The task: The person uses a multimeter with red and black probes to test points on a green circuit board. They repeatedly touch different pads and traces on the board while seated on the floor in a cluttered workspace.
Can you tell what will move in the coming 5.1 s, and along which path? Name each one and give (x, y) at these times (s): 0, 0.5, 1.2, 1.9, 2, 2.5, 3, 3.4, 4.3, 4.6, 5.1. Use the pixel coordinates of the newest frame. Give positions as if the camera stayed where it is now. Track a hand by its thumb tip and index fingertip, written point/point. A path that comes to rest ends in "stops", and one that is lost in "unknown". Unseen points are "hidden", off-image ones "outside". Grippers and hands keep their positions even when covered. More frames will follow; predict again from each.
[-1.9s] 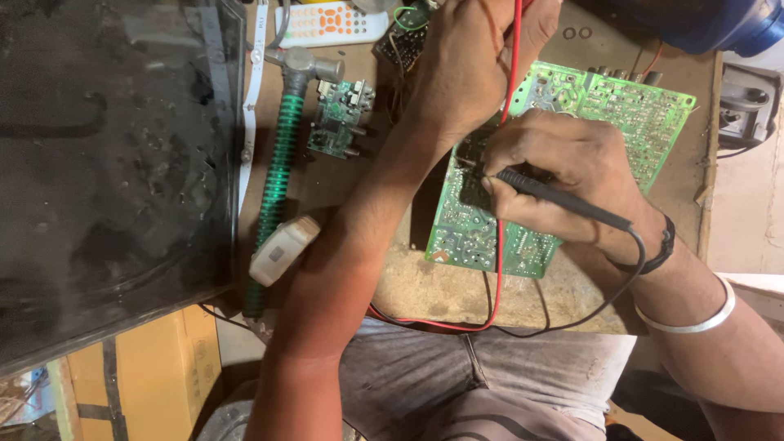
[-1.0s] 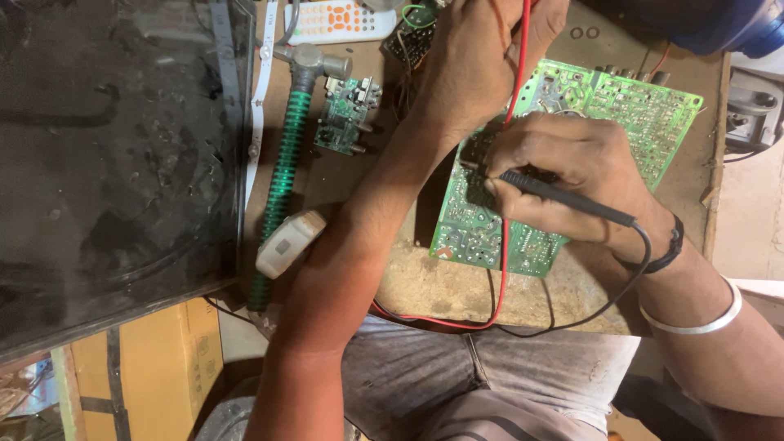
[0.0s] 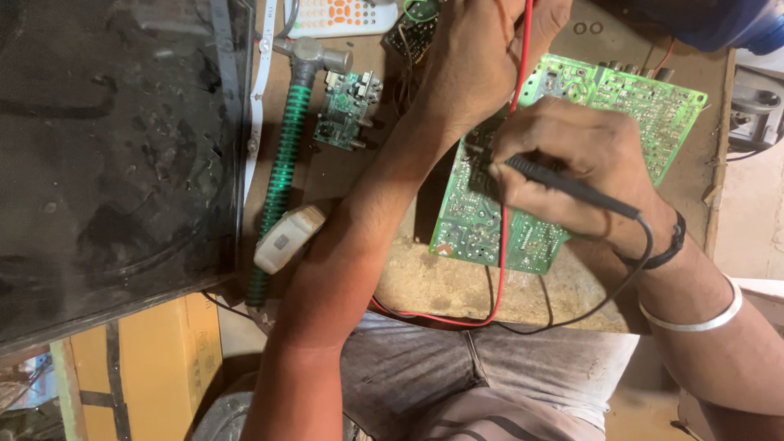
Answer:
black multimeter probe: (566, 185) (564, 188) (565, 190) (563, 195) (559, 194) (554, 198) (566, 190) (563, 193) (564, 188) (562, 192) (595, 179)
red multimeter probe with lead: (528, 17) (525, 15) (531, 16) (534, 18) (533, 19) (531, 19) (535, 5) outside stops
large green circuit board: (566, 160) (566, 161) (565, 160) (565, 160) (562, 160) (558, 159) (562, 159) (560, 160) (561, 160) (563, 160) (537, 215)
left hand: outside/(536, 13) outside/(546, 12) outside/(539, 6) outside/(540, 10) outside/(535, 16) outside/(543, 11) outside/(541, 3) outside outside/(546, 1) outside/(547, 1) outside/(534, 17)
right hand: (501, 167)/(508, 156) (501, 179)/(506, 166) (496, 176)/(509, 168) (493, 177)/(510, 169) (488, 180)/(509, 173) (487, 189)/(497, 175) (495, 182)/(507, 174) (492, 181)/(507, 173) (490, 175)/(510, 170) (489, 179)/(507, 174) (517, 149)/(535, 143)

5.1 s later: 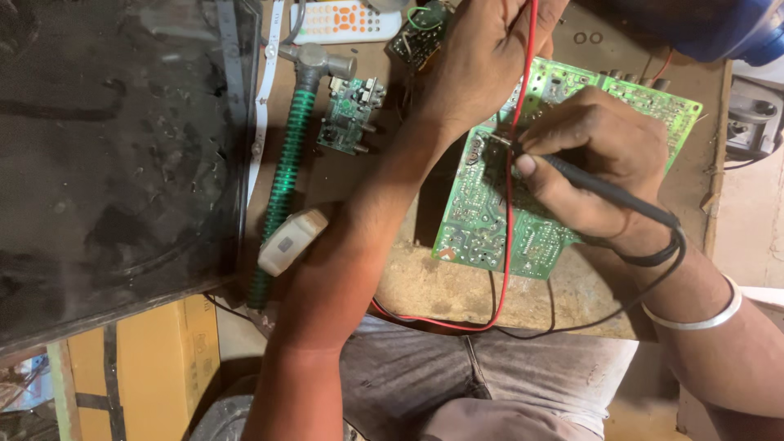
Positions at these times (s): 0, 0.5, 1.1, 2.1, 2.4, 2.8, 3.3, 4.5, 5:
black multimeter probe: (595, 185) (572, 190) (572, 187) (570, 191) (571, 184) (562, 195) (560, 209) (565, 198) (562, 200)
red multimeter probe with lead: (533, 12) (533, 11) outside (532, 2) (532, 4) outside outside outside outside
large green circuit board: (539, 220) (530, 224) (524, 217) (526, 225) (525, 222) (603, 115) (616, 134) (596, 112) (587, 115)
left hand: outside/(536, 28) outside/(533, 29) outside/(545, 25) outside/(543, 25) outside/(542, 20) outside/(543, 33) outside/(543, 53) outside/(552, 46) outside/(553, 37)
right hand: (520, 156)/(537, 150) (494, 167)/(514, 158) (498, 170)/(510, 160) (496, 181)/(513, 171) (498, 170)/(512, 158) (497, 183)/(512, 169) (518, 189)/(539, 172) (508, 179)/(522, 168) (503, 181)/(515, 167)

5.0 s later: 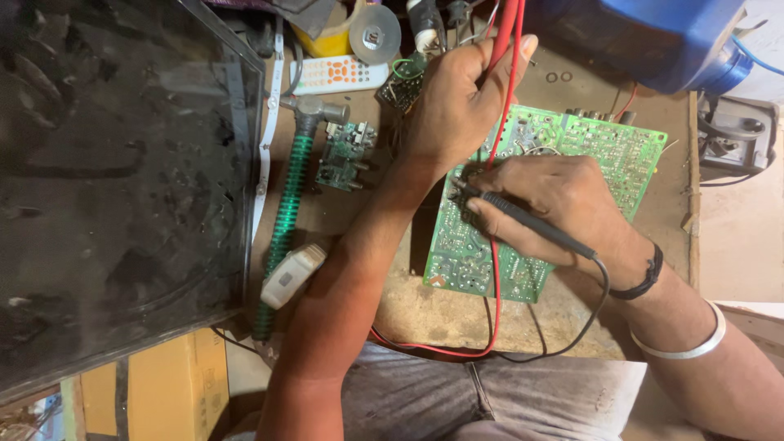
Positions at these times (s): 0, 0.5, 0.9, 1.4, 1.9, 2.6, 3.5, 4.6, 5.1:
black multimeter probe: (533, 223) (533, 222) (529, 217) (514, 266) (502, 269) (489, 280) (503, 271) (528, 228) (526, 235)
red multimeter probe with lead: (503, 33) (502, 41) (498, 46) (501, 46) (505, 20) outside outside outside outside
large green circuit board: (551, 145) (546, 146) (539, 143) (529, 180) (545, 177) (535, 188) (549, 184) (571, 150) (568, 155)
left hand: (532, 45)/(515, 79) (529, 50)/(521, 76) (524, 49)/(510, 78) (524, 53)/(506, 88) (522, 47)/(503, 85) (513, 35)/(491, 83) (523, 40)/(499, 89) (507, 20)/(489, 80) (511, 33)/(492, 87)
right hand: (478, 208)/(489, 195) (477, 206)/(490, 195) (474, 203)/(492, 198) (464, 259)/(464, 245) (454, 257)/(469, 250) (446, 265)/(460, 252) (461, 250)/(476, 247) (496, 221)/(518, 207) (488, 226)/(518, 219)

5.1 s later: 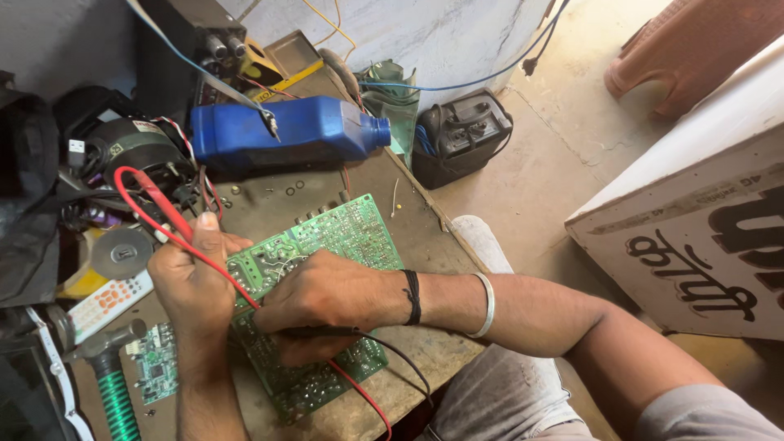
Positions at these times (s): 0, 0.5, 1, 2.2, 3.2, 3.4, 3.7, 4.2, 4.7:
black multimeter probe: (318, 332) (319, 328) (325, 328) (349, 267) (374, 205) (395, 196) (379, 199) (326, 267) (350, 210)
red multimeter probe with lead: (168, 211) (168, 210) (166, 210) (209, 226) (212, 229) (211, 233) (214, 230) (214, 229) (210, 224)
large green circuit board: (328, 243) (325, 239) (323, 241) (318, 313) (319, 291) stops
thin white wire piece: hidden hidden hidden (281, 298) (305, 245) (309, 247) (309, 247) (284, 259) (320, 216)
left hand: (207, 219)/(236, 250) (209, 217)/(239, 248) (206, 217)/(238, 249) (218, 216)/(239, 233) (220, 217)/(243, 233) (218, 218)/(238, 237) (222, 217)/(240, 237) (223, 216)/(244, 234) (225, 212)/(244, 230)
right hand: (288, 351)/(299, 330) (292, 347)/(298, 325) (293, 343)/(300, 326) (298, 292)/(316, 286) (316, 211)/(338, 217) (335, 193)/(349, 200) (316, 194)/(323, 199) (280, 273)/(274, 263) (294, 200)/(301, 192)

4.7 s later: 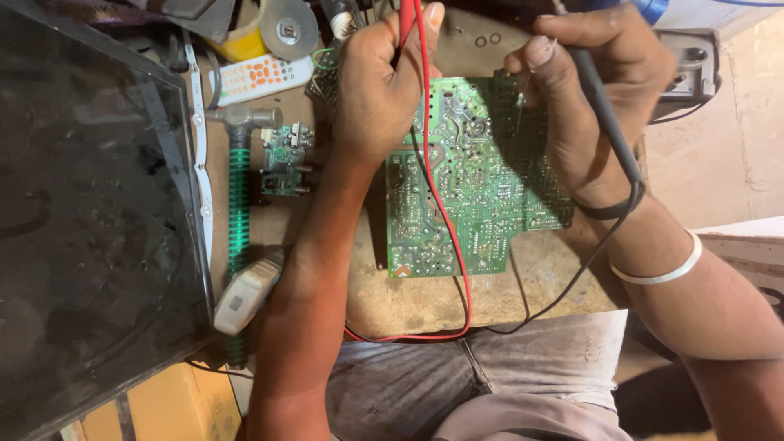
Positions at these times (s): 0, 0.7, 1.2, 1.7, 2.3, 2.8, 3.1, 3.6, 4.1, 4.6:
black multimeter probe: (599, 100) (716, 72) (672, 87) (662, 126) (676, 119) (618, 94) (601, 102) (589, 103) (590, 105) (577, 127)
red multimeter probe with lead: (407, 22) (407, 4) outside (489, 107) (472, 104) (432, 95) (443, 93) (469, 116) (470, 119) (467, 111)
thin white wire piece: (524, 88) (598, 70) (544, 58) hidden hidden (474, 47) (486, 72) (504, 60) hidden hidden
left hand: (437, 16)/(431, 54) (438, 22)/(431, 65) (443, 11)/outside (521, 124)/(521, 70) (497, 65)/(489, 52) (433, 32)/outside (469, 39)/outside (497, 68)/(503, 49) (506, 84)/(524, 28) (499, 63)/(514, 13)
right hand: (539, 47)/(550, 42) outside (635, 10)/(621, 6) (621, 48)/(589, 56) (624, 36)/(605, 39) (545, 45)/(554, 44) (522, 61)/(533, 57) (523, 65)/(527, 61) (526, 65)/(528, 46) (524, 67)/(532, 46)

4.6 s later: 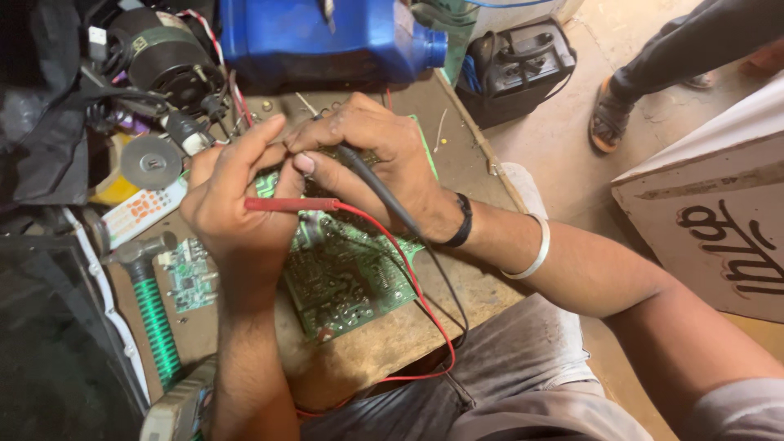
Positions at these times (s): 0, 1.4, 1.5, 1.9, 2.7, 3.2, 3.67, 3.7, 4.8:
black multimeter probe: (371, 181) (368, 192) (373, 197) (364, 181) (363, 176) (362, 175) (363, 166) (363, 166) (371, 186)
red multimeter probe with lead: (288, 205) (288, 208) (290, 205) (291, 208) (296, 208) (301, 212) (299, 211) (298, 212) (257, 205)
thin white wire piece: hidden (282, 161) (282, 162) (282, 160) (286, 153) (285, 153) (283, 152) (281, 153) (262, 154)
left hand: (299, 158)/(275, 128) (275, 159)/(261, 162) (278, 158)/(262, 164) (281, 155)/(263, 173) (292, 152)/(276, 162) (297, 163)/(279, 166) (293, 163)/(278, 163) (290, 163)/(276, 161) (243, 136)/(230, 150)
right hand: (304, 160)/(300, 144) (294, 172)/(300, 159) (294, 176)/(302, 164) (297, 169)/(300, 158) (297, 156)/(304, 146) (298, 143)/(315, 148) (295, 152)/(308, 135) (296, 157)/(306, 133) (301, 168)/(324, 166)

